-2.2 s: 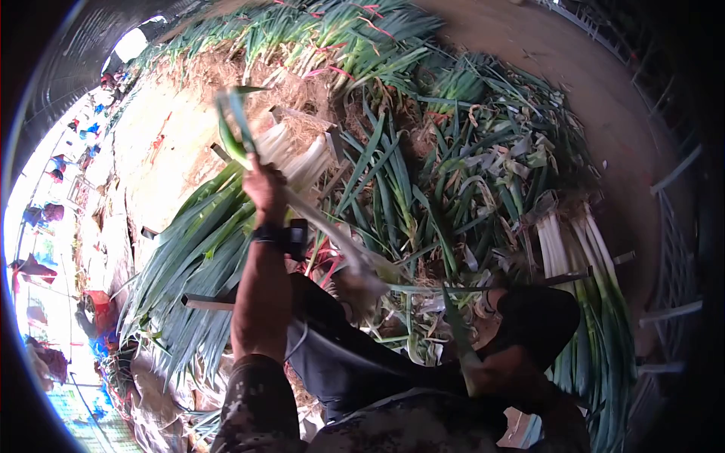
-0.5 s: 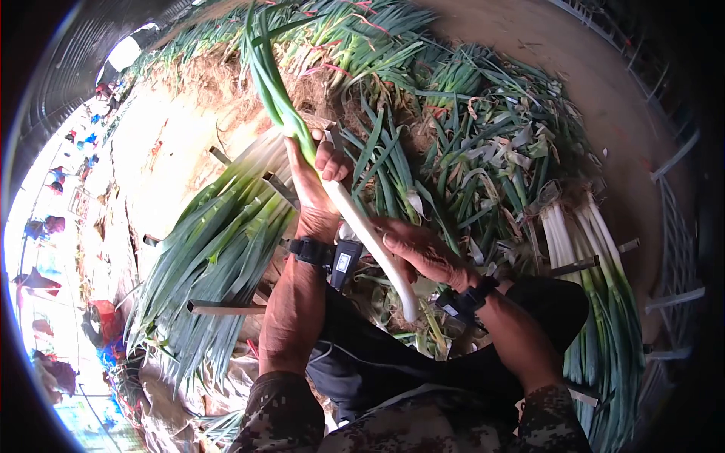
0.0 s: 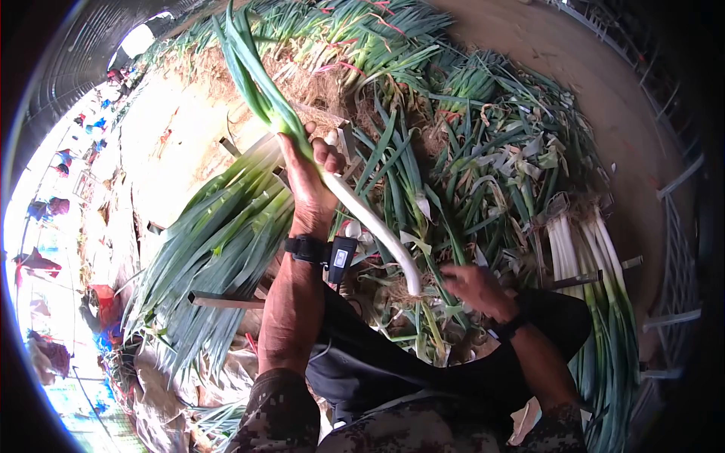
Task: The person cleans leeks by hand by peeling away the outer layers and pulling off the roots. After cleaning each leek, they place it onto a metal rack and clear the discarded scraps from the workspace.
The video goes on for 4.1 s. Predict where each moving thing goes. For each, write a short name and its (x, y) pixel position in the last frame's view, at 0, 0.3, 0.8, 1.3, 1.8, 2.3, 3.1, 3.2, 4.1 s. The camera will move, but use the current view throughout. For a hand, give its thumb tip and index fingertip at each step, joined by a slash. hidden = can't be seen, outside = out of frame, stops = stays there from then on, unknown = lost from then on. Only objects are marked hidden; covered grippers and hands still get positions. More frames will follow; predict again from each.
leek with curved white stalk: (315, 162) (339, 152) (368, 152) (374, 156) (368, 155) (364, 156) (375, 155) (372, 154) (334, 156)
left hand: (280, 135)/(313, 129) (307, 127)/(346, 124) (339, 128)/(380, 123) (349, 132)/(383, 150) (353, 133)/(365, 131) (344, 132)/(364, 134) (364, 138)/(367, 116) (359, 137)/(363, 117) (309, 129)/(330, 128)
right hand: (448, 288)/(448, 278) (409, 253)/(415, 245) (401, 208)/(407, 192) (403, 203)/(406, 193) (404, 203)/(407, 188) (405, 203)/(407, 188) (401, 185)/(405, 170) (409, 184)/(409, 172) (423, 285)/(429, 282)

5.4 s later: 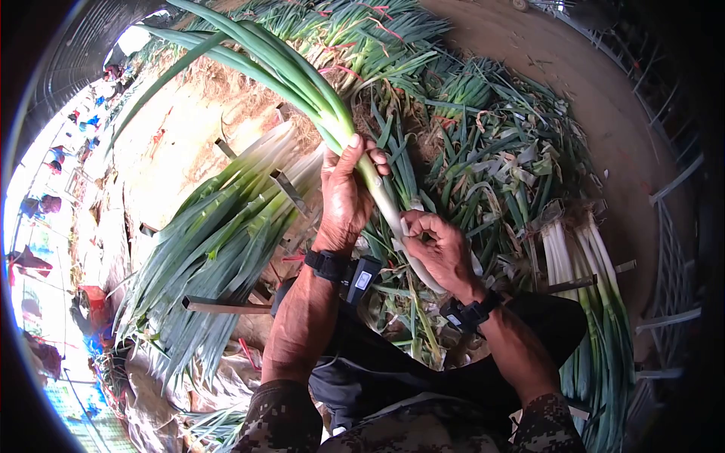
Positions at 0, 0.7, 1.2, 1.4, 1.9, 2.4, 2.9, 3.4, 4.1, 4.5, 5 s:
leek with curved white stalk: (362, 164) (308, 165) (295, 173) (309, 174) (312, 166) (315, 163) (299, 166) (296, 168) (282, 153) (267, 149) (231, 200)
left hand: (353, 139)/(356, 137) (285, 134)/(289, 133) (273, 146)/(284, 149) (294, 146)/(292, 147) (294, 143)/(297, 139) (295, 142)/(299, 137) (275, 145)/(277, 141) (273, 150)/(282, 146) (259, 146)/(270, 133) (244, 145)/(245, 129) (219, 209)/(226, 209)
right hand: (408, 238)/(413, 231) (448, 287)/(450, 260) (444, 275)/(441, 259) (453, 285)/(451, 279) (450, 263)/(450, 246) (422, 269)/(425, 262) (499, 242)/(493, 242) (432, 270)/(441, 235) (462, 263)/(461, 262) (444, 293)/(442, 292) (430, 297)/(431, 298)

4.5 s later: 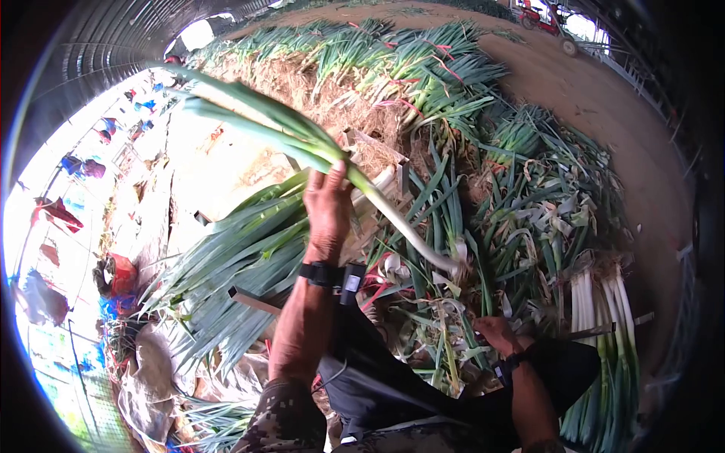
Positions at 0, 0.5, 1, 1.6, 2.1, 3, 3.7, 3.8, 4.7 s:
leek with curved white stalk: (347, 169) (295, 208) (282, 199) (301, 194) hidden hidden hidden hidden hidden
thick leek with long green leaves: (451, 219) (451, 219) (451, 219) (451, 219) (451, 219) (467, 233) (529, 208) (535, 206) (537, 213)
left hand: (332, 161)/(331, 147) (282, 213)/(289, 215) (280, 213)/(275, 203) (294, 216)/(294, 211) (389, 170)/(395, 167) (487, 281)/(483, 282) (520, 284)/(520, 262) (525, 280)/(522, 255) (449, 307)/(446, 305)
right hand: (475, 326)/(473, 325) (462, 328)/(462, 329) (460, 329)/(461, 334) (459, 325)/(458, 330) (501, 280)/(499, 271) (511, 303)/(509, 292) (552, 216)/(551, 207) (550, 215)/(548, 212) (568, 216)/(560, 209)

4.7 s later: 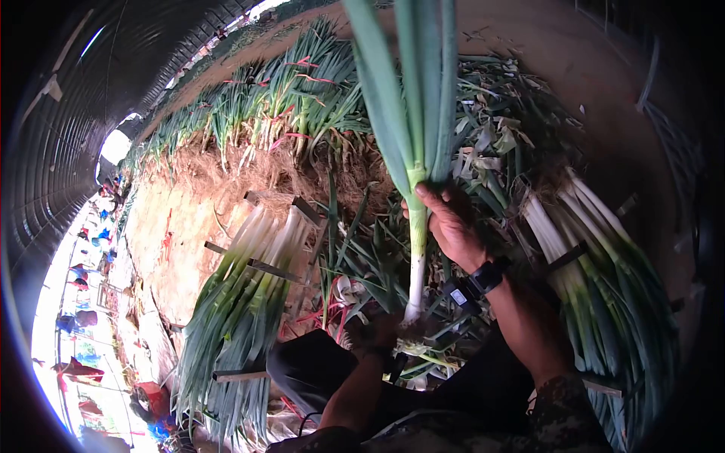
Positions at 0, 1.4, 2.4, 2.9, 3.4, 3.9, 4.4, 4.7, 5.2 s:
thick leek with long green leaves: (417, 187) (337, 218) (336, 227) (352, 229) (303, 223) (301, 228) (296, 230) (297, 230) (276, 232)
left hand: (401, 305)/(401, 303) (312, 215)/(317, 209) (311, 217)/(313, 213) (323, 224)/(325, 220) (268, 223)/(271, 216) (261, 229)/(267, 220) (250, 232)/(269, 222) (252, 231)/(270, 222) (232, 237)/(244, 223)
right hand: (419, 189)/(413, 184) (362, 255)/(365, 238) (356, 263)/(363, 250) (377, 257)/(370, 252) (414, 281)/(414, 270) (397, 302)/(398, 294) (340, 285)/(342, 275) (344, 284)/(345, 277) (410, 310)/(414, 304)

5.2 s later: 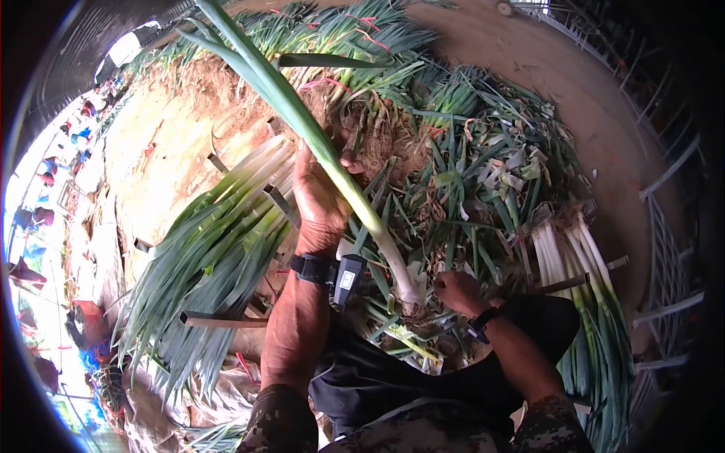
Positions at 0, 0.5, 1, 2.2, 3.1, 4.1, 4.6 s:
thick leek with long green leaves: (331, 162) (330, 168) (323, 171) (293, 174) (294, 174) (299, 175) (304, 175)
left hand: (306, 141)/(331, 131) (298, 143)/(338, 134) (300, 149)/(336, 144) (261, 153)/(293, 143) (258, 148)/(276, 149) (258, 149)/(276, 150) (261, 155)/(286, 156)
right hand: (432, 289)/(436, 284) (402, 279)/(398, 263) (425, 282)/(430, 282) (438, 299)/(450, 301) (407, 329)/(417, 324) (419, 300)/(425, 294) (399, 276)/(389, 278)

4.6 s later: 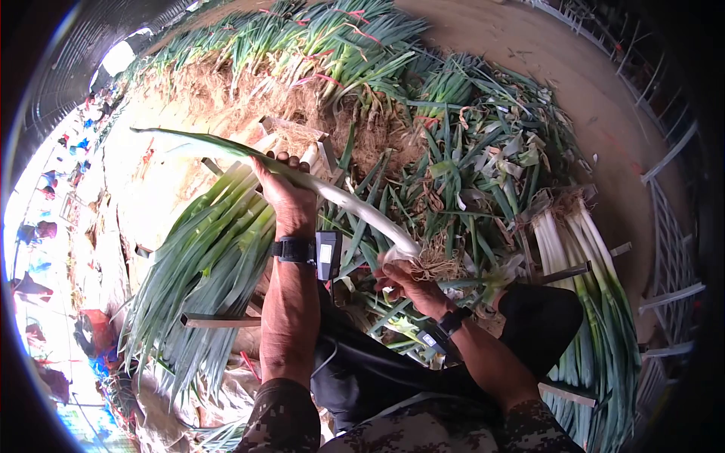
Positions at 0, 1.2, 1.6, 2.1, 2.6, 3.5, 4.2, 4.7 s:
thick leek with long green leaves: (290, 173) (315, 154) (324, 161) (336, 162) (325, 164) (312, 172) (281, 180) (286, 180)
left hand: (247, 156)/(271, 156) (305, 141)/(308, 140) (322, 137)/(328, 145) (334, 144)/(333, 144) (317, 138)/(320, 142) (274, 146)/(299, 145) (230, 161)/(266, 147) (238, 157)/(269, 148)
right hand: (390, 270)/(382, 272) (409, 240)/(412, 221) (399, 245)/(403, 232) (400, 240)/(402, 226) (425, 236)/(420, 232) (418, 249)/(418, 248) (431, 263)/(432, 252) (405, 269)/(408, 267)

